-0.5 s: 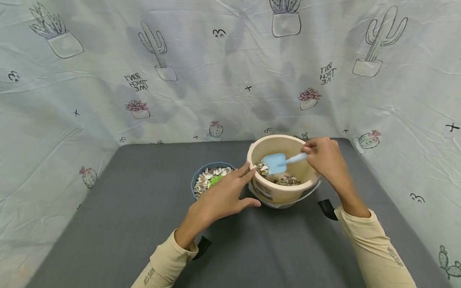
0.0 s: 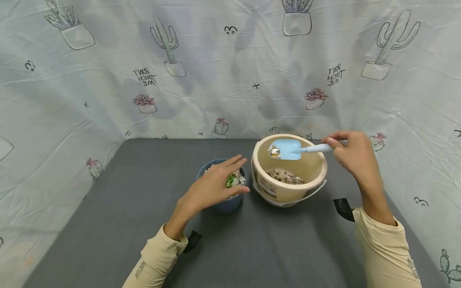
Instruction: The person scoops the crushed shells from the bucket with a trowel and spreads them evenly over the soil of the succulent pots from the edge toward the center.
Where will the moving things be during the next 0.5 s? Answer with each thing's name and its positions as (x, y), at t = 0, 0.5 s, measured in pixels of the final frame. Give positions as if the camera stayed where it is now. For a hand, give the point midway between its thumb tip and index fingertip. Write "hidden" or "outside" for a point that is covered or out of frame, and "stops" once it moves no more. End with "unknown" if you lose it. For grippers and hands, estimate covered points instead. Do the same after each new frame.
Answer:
light blue plastic trowel: (296, 150) (248, 152)
left hand: (245, 176) (208, 181)
right hand: (325, 140) (271, 140)

